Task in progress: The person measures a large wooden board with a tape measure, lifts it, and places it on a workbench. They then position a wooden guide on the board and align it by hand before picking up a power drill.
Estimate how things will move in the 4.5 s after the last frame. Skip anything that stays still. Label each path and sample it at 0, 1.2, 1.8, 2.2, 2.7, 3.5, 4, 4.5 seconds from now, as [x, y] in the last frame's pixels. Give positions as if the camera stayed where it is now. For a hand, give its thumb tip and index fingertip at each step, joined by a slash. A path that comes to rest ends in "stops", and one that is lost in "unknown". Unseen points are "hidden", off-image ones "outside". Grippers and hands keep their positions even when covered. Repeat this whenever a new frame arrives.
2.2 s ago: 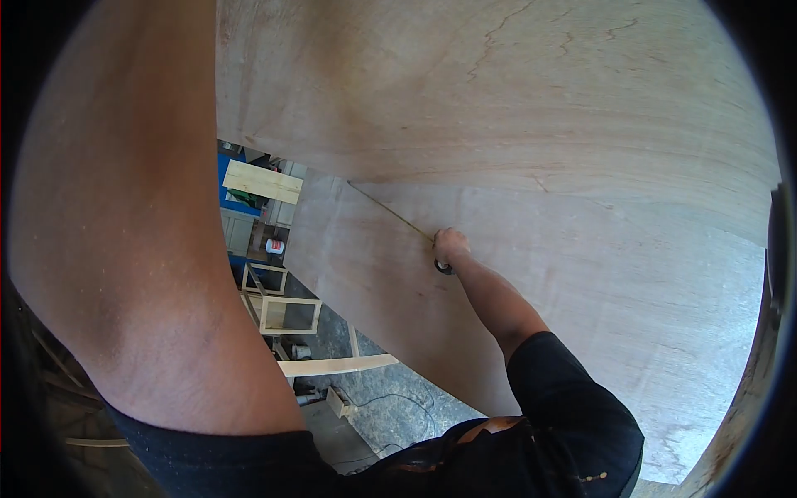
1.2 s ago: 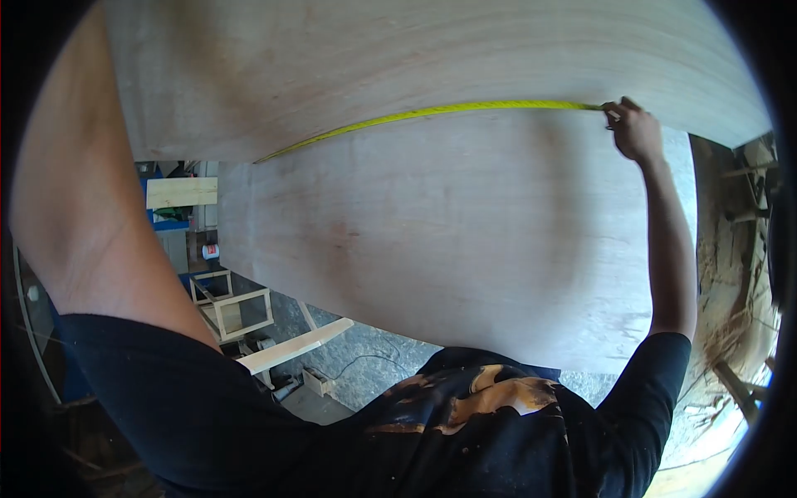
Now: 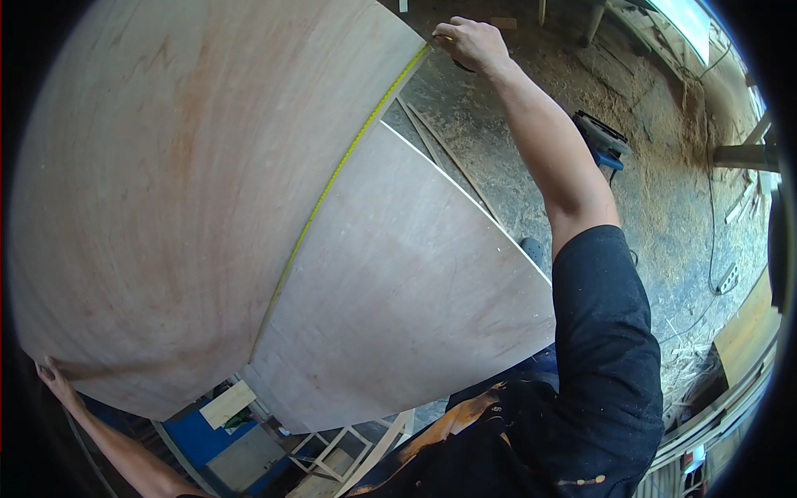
large reddish-brown plywood sheet: [168, 174] [169, 159] [180, 161] [185, 165] [203, 208] [406, 312] [419, 275] [414, 281]
black tape measure with yellow blade: [462, 57] [466, 64] [458, 362] [502, 379] outside [592, 433] [609, 391] [609, 384]
right hand: [440, 39]/[439, 33] [448, 41]/[446, 35] [440, 361]/[436, 358] [473, 395]/[465, 392] outside [600, 419]/[590, 428] [610, 377]/[605, 368] [610, 372]/[603, 356]

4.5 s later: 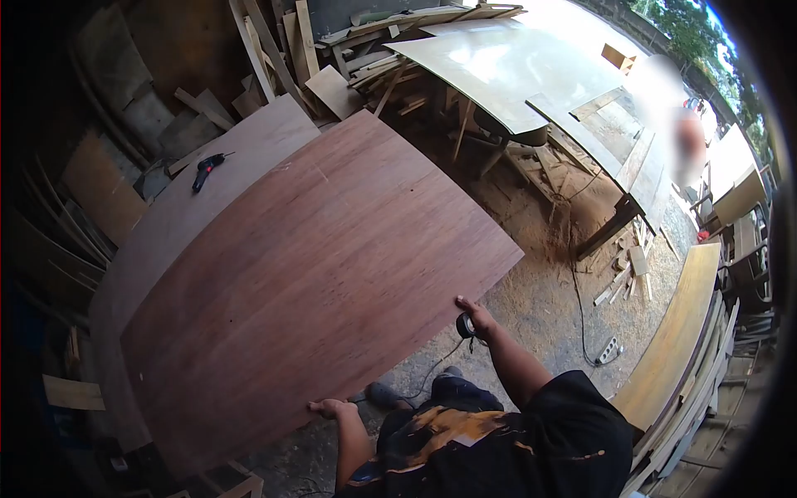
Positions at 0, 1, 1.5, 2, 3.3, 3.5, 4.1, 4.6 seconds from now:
large reddish-brown plywood sheet: [305, 284] [306, 239] stops
black tape measure with yellow blade: [466, 325] [599, 283] [636, 258] [673, 233] [692, 196] [680, 155] [516, 68] [491, 88]
L-shaped wooden guide: [638, 162] [638, 162] [638, 162] [646, 169] [661, 155] [644, 132] [483, 113] [386, 211]
left hand: [308, 403]/[317, 397] [471, 190]/[471, 206] [586, 167]/[582, 176] [592, 147]/[585, 157] [659, 109]/[650, 105] [640, 98]/[628, 93] [534, 247]/[498, 241] [496, 291]/[486, 301]
right hand: [460, 298]/[454, 301] [597, 259]/[591, 269] [639, 240]/[638, 243] [677, 218]/[676, 221] [688, 180]/[683, 178] [675, 142]/[668, 137] [502, 59]/[488, 60] [440, 130]/[434, 132]

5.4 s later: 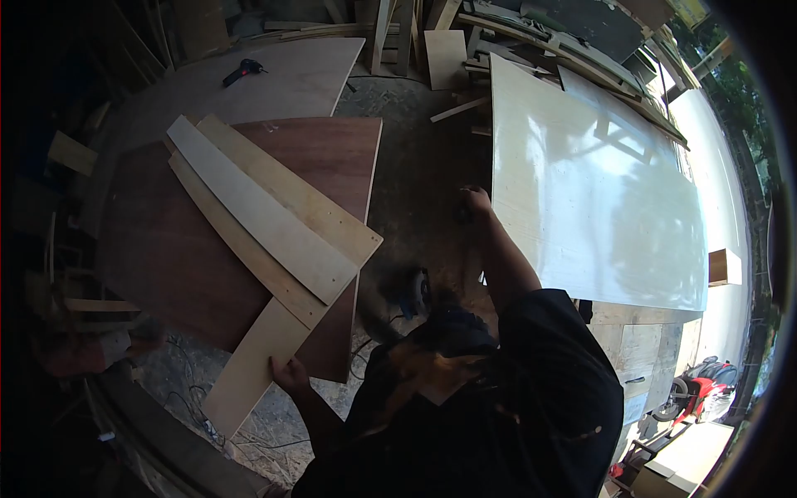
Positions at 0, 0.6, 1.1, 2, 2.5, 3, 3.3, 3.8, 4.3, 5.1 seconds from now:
black tape measure with yellow blade: [466, 209] [433, 170] [346, 121] [352, 112] [317, 102] [307, 102] [308, 86] [309, 75] stops
L-shaped wooden guide: [268, 224] [259, 205] [259, 128] [252, 122] [259, 123] [258, 131] [262, 109] [276, 90] stops
left hand: [277, 357]/[274, 347] [295, 335]/[279, 334] [293, 284]/[295, 281] [306, 255]/[302, 259] [368, 208]/[363, 211] [380, 186]/[377, 195] [383, 141]/[380, 151] [382, 125]/[378, 127] [382, 126]/[379, 131] [385, 134]/[382, 138]
right hand: [459, 188]/[459, 188] [418, 151]/[413, 152] [325, 121]/[328, 121] [338, 119]/[338, 120] [305, 113]/[305, 112] [299, 115]/[298, 114] [300, 96]/[297, 98] [303, 85]/[301, 85] stops

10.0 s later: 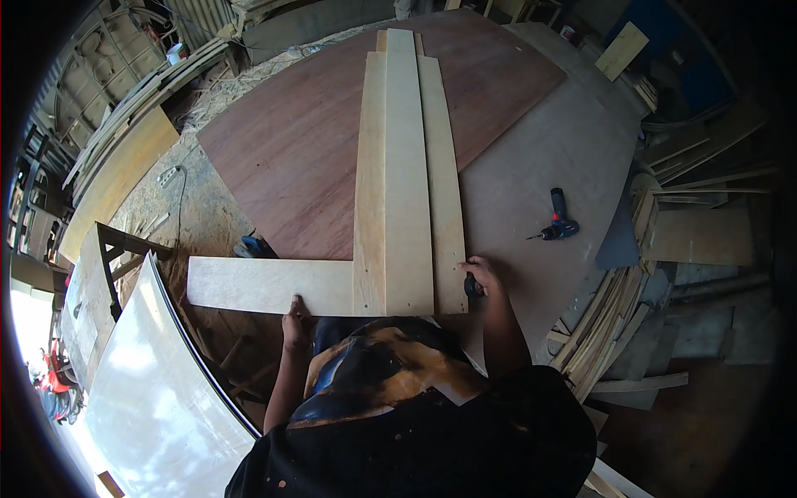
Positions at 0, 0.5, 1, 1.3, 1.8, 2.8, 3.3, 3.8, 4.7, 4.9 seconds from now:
black tape measure with yellow blade: [473, 285] [474, 286] [474, 285] [473, 285] [474, 284] [474, 285] [475, 286] [475, 284] [460, 278] [431, 277]
L-shaped wooden guide: [407, 184] [406, 184] [407, 184] [407, 184] [407, 183] [406, 183] [406, 183] [406, 185] [341, 215] [291, 240]
left hand: [294, 298]/[304, 295] [295, 299]/[306, 298] [295, 298]/[305, 296] [295, 298]/[306, 296] [295, 297]/[306, 297] [294, 297]/[306, 297] [294, 297]/[306, 300] [295, 297]/[305, 298] [258, 298]/[254, 276] [209, 327]/[203, 301]
right hand: [458, 265]/[463, 267] [459, 265]/[463, 267] [459, 264]/[464, 267] [459, 264]/[463, 267] [459, 264]/[463, 267] [460, 264]/[463, 267] [460, 263]/[463, 266] [461, 263]/[465, 266] [445, 264]/[440, 254] [410, 260]/[405, 249]

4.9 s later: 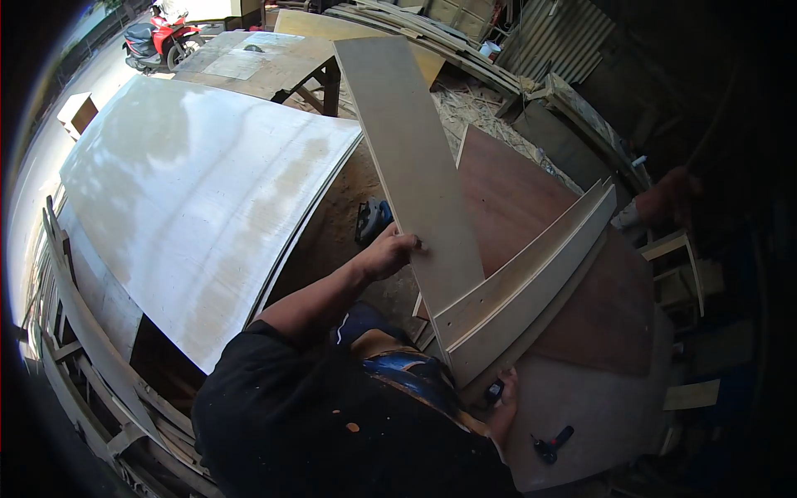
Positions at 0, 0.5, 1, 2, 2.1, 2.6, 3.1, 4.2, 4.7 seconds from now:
black tape measure with yellow blade: [494, 392] [439, 230] [312, 173] [516, 425] [515, 439] [523, 446] [525, 423] [236, 252] [236, 252]
L-shaped wooden guide: [523, 293] [361, 130] [221, 153] [232, 122] stops
blue and black cordless drill: [550, 446] [550, 446] [550, 446] [550, 446] [550, 446] [550, 446] [557, 412] [180, 243] [191, 251]
left hand: [421, 250]/[434, 232] [194, 224]/[199, 219] [155, 281]/[156, 275] [206, 209]/[213, 205] [232, 200]/[238, 192] [367, 236]/[368, 228] [386, 265]/[395, 258] [180, 244]/[190, 244] [173, 219]/[164, 224]
right hand: [500, 371]/[502, 361] [416, 205]/[416, 195] [289, 168]/[292, 160] [537, 414]/[532, 417] [538, 430]/[531, 434] [544, 440]/[537, 443] [548, 414]/[542, 414] [225, 218]/[228, 212] [458, 261]/[458, 252]

